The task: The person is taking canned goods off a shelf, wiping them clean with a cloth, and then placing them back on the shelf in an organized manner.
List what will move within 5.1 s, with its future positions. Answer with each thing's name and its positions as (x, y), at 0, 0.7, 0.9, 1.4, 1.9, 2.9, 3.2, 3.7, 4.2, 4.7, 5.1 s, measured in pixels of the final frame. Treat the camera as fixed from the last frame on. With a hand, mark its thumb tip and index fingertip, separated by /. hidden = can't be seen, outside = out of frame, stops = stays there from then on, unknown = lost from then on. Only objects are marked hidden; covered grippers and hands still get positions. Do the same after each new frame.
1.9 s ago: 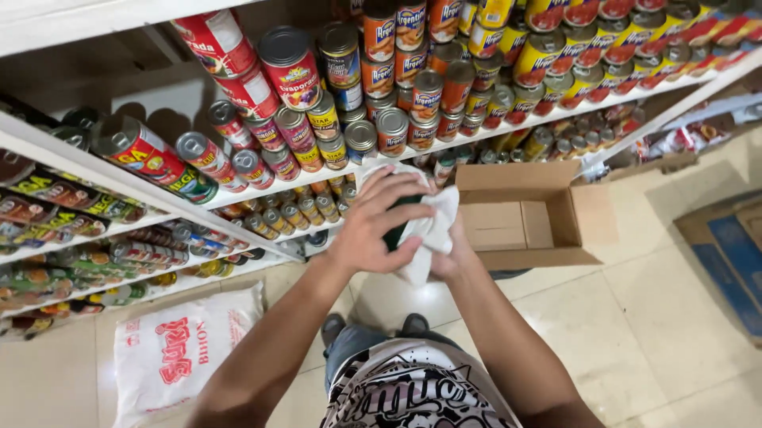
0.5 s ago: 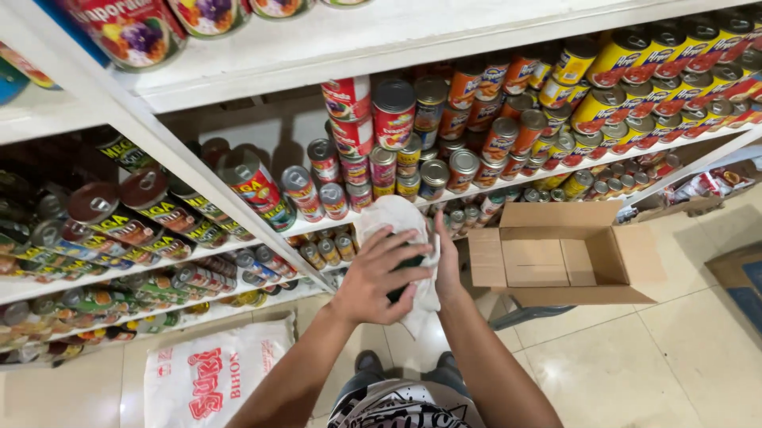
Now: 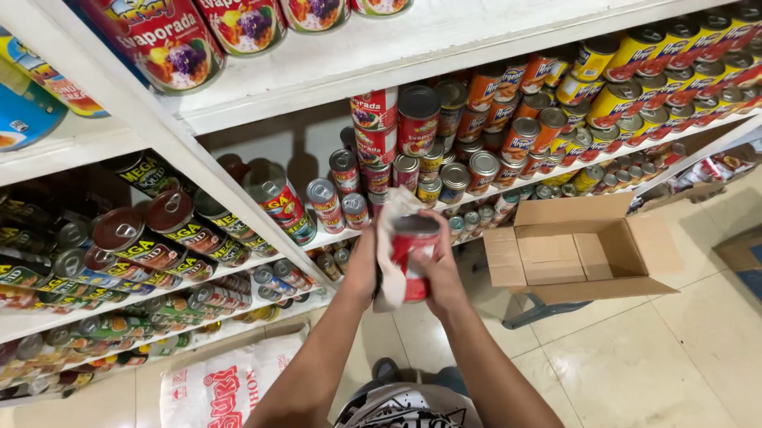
red Evaporada milk can: (414, 256) (443, 262) (473, 242) (503, 246) (534, 219) (459, 242) (447, 222) (433, 236) (455, 222) (506, 231) (516, 201)
white cloth with dark green pad: (392, 247) (415, 238) (444, 243) (478, 236) (549, 248) (428, 253) (440, 242) (418, 256) (447, 261) (474, 230) (543, 234)
left hand: (379, 219)/(393, 214) (408, 219)/(401, 214) (437, 227)/(427, 211) (470, 215)/(455, 194) (542, 245)/(500, 205) (425, 250)/(416, 215) (447, 259)/(408, 210) (424, 279)/(398, 226) (454, 270)/(416, 221) (467, 228)/(459, 200) (562, 256)/(530, 216)
right hand: (411, 250)/(425, 208) (447, 248)/(448, 213) (482, 234)/(478, 201) (494, 250)/(503, 192) (533, 240)/(517, 197) (467, 257)/(449, 200) (460, 240)/(453, 197) (420, 270)/(441, 201) (465, 239)/(454, 197) (494, 261)/(501, 192) (533, 230)/(514, 195)

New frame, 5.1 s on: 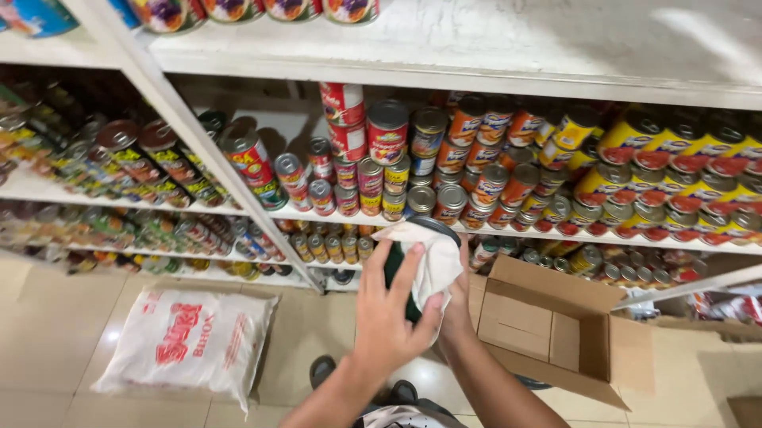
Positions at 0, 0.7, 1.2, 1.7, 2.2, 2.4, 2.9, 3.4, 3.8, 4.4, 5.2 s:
red Evaporada milk can: (436, 238) (401, 262) (343, 245) (336, 235) (336, 228) (337, 227) (400, 235) (442, 230) (421, 234) (372, 228) (330, 231)
white cloth with dark green pad: (424, 269) (378, 290) (317, 259) (324, 252) (325, 250) (333, 252) (372, 258) (403, 272) (384, 263) (329, 246) (271, 238)
left hand: (437, 297)/(414, 248) (389, 282)/(369, 234) (346, 267)/(329, 219) (337, 246)/(336, 219) (330, 229)/(336, 216) (336, 238)/(343, 221) (394, 284)/(376, 235) (414, 289)/(410, 275) (416, 283)/(402, 267) (350, 275)/(346, 257) (293, 253)/(286, 236)
right hand: (435, 268)/(441, 233) (440, 219)/(390, 207) (366, 185)/(332, 184) (326, 213)/(339, 197) (355, 203)/(351, 203) (361, 204)/(358, 201) (426, 220)/(428, 215) (494, 206)/(446, 204) (463, 206)/(423, 214) (409, 208)/(376, 204) (374, 214)/(357, 205)

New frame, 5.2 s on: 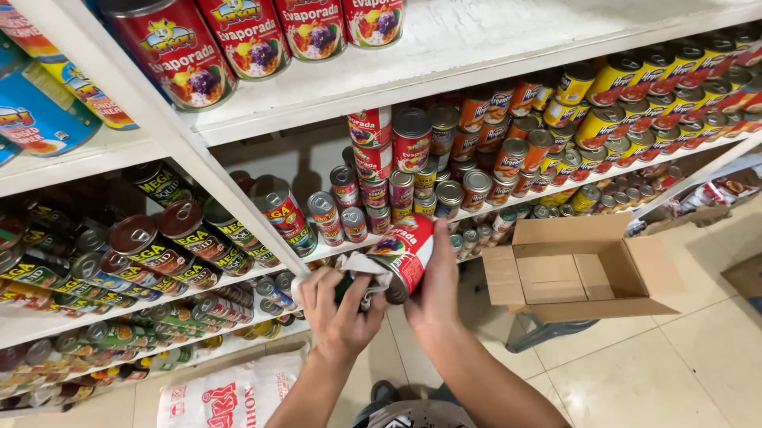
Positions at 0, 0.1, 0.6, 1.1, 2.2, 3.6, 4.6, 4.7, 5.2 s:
red Evaporada milk can: (402, 253) (408, 250) (407, 255) (438, 239) (432, 282) hidden (459, 282) (467, 276) (466, 274)
white cloth with dark green pad: (355, 279) (359, 284) (354, 271) (424, 266) (422, 302) (351, 285) (448, 280) (460, 288) (431, 281)
left hand: (382, 287)/(370, 272) (381, 290)/(370, 280) (381, 277)/(376, 274) (457, 288)/(446, 271) (403, 282)/(407, 268) (395, 307)/(405, 290) (449, 281)/(431, 253) (467, 288)/(423, 254) (400, 273)/(412, 250)
right hand: (445, 223)/(418, 219) (456, 221)/(427, 217) (447, 218)/(417, 226) (472, 208)/(437, 222) (417, 252)/(410, 244) (403, 256)/(381, 253) (457, 233)/(416, 252) (465, 231)/(427, 236) (461, 282)/(450, 230)

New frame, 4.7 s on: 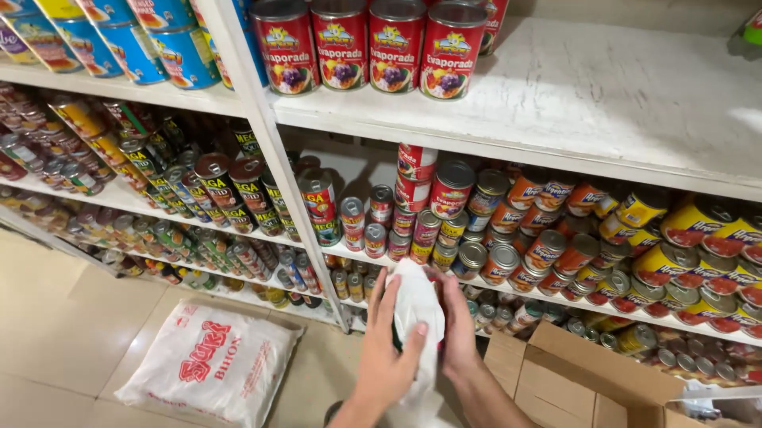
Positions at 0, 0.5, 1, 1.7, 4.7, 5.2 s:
red Evaporada milk can: (439, 323) (427, 315) (388, 287) (331, 260) outside outside
white cloth with dark green pad: (416, 323) (402, 310) (356, 322) (308, 290) hidden hidden
left hand: (421, 326)/(399, 280) (375, 288)/(402, 277) (366, 328)/(335, 290) (322, 275)/(342, 232) unknown
right hand: (455, 280)/(422, 271) (418, 318)/(432, 270) (434, 291)/(413, 261) (365, 240)/(341, 212) outside outside

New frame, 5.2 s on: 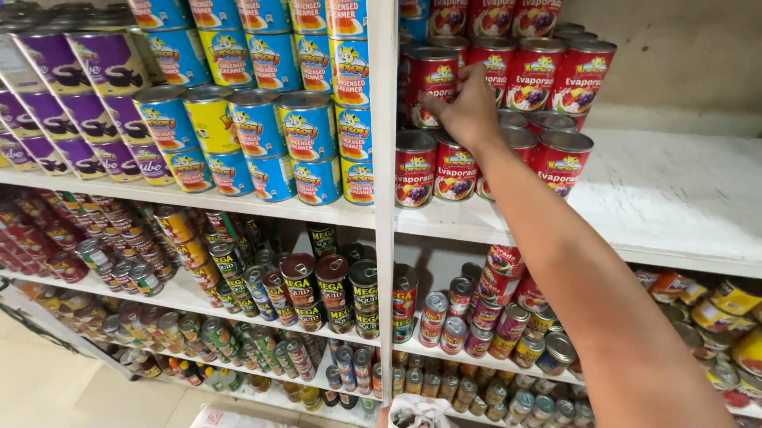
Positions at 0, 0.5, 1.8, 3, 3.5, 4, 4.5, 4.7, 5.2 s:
red Evaporada milk can: (505, 260) (505, 260) (503, 268) outside outside outside hidden hidden hidden
right hand: (424, 99)/(460, 77) (454, 84)/(488, 75) (522, 258)/(529, 264) outside/(480, 403) outside/(530, 409) outside/(584, 408) outside outside outside

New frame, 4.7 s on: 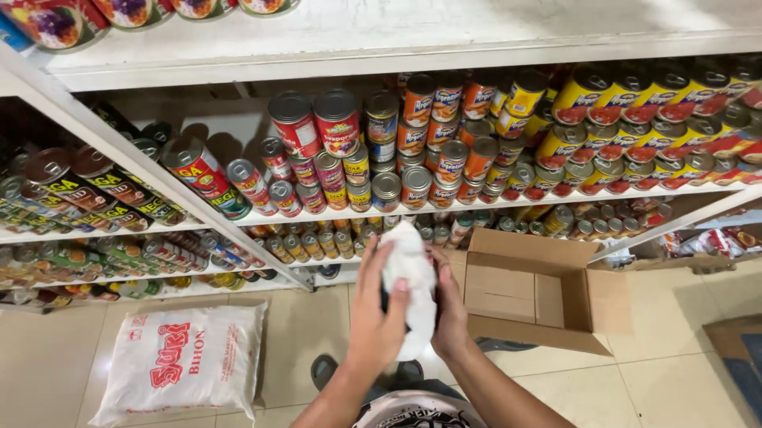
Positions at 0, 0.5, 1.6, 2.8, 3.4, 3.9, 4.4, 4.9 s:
red Evaporada milk can: hidden hidden (268, 291) (388, 262) (410, 271) (363, 285) (330, 245) (291, 257)
white cloth with dark green pad: (410, 287) (399, 278) (261, 275) (354, 264) (388, 286) (341, 287) (287, 269) (266, 289)
left hand: (403, 284)/(391, 247) (413, 306)/(380, 256) (235, 256)/(280, 259) (357, 277)/(335, 231) (380, 279)/(372, 255) (320, 258)/(346, 246) (299, 289)/(269, 237) (250, 264)/(265, 236)
right hand: (447, 270)/(419, 248) (414, 279)/(416, 241) (279, 276)/(276, 252) (372, 272)/(386, 239) (421, 256)/(413, 247) (371, 266)/(368, 246) (349, 236)/(344, 228) (296, 250)/(304, 232)

